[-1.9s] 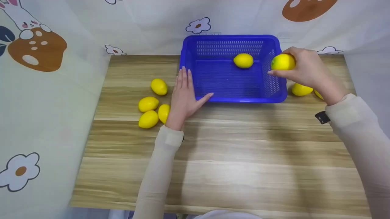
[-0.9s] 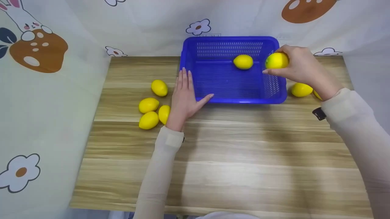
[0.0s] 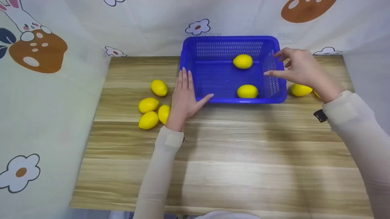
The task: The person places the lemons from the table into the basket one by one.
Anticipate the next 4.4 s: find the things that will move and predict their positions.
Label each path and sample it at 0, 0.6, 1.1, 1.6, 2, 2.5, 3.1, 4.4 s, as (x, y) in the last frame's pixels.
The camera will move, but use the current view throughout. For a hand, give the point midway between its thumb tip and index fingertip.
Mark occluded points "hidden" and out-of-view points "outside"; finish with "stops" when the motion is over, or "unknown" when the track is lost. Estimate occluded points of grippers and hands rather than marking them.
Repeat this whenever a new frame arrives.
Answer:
right hand: (268, 67) (272, 72) (277, 76) (280, 82) (283, 86) (288, 89) (295, 91) (298, 87)

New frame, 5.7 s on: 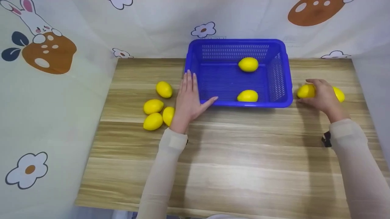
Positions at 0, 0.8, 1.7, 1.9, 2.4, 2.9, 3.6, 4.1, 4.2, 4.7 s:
yellow lemon: (307, 92) (305, 90) (304, 91) (304, 90) (305, 89) (307, 89) (311, 86) (313, 84) (313, 83) (314, 81)
right hand: (301, 92) (299, 91) (299, 91) (299, 90) (300, 90) (301, 89) (304, 87) (305, 84) stops

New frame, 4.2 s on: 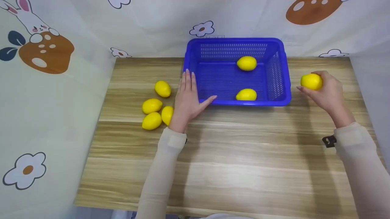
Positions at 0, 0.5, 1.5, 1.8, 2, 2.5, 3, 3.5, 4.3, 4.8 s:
yellow lemon: (311, 82) (313, 80) (312, 75) (311, 71) (311, 69) (311, 65) (309, 61) (305, 59) (293, 55) (285, 53)
right hand: (303, 82) (304, 80) (304, 75) (302, 71) (303, 70) (302, 66) (300, 63) (298, 62) (287, 59) (278, 56)

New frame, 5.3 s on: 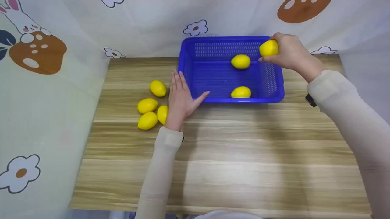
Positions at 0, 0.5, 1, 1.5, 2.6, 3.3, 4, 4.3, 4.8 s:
yellow lemon: (269, 48) (266, 49) (263, 51) (255, 73) stops
right hand: (263, 53) (260, 53) (258, 54) (260, 54) (265, 64) (273, 68) (283, 74) (287, 78) (291, 81)

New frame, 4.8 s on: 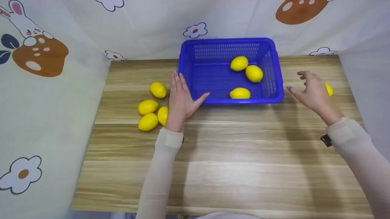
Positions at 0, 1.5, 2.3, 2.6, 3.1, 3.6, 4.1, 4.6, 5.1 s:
yellow lemon: (328, 89) (328, 89) (328, 89) (320, 90) stops
right hand: (290, 82) (305, 92) (316, 91) (319, 89) (317, 91) stops

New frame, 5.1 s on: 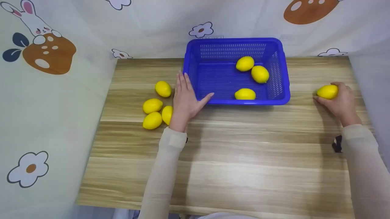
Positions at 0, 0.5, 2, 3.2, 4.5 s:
yellow lemon: (327, 92) (328, 92) (336, 86) (334, 82) (324, 72)
right hand: (323, 91) (323, 91) (331, 87) (328, 82) (317, 72)

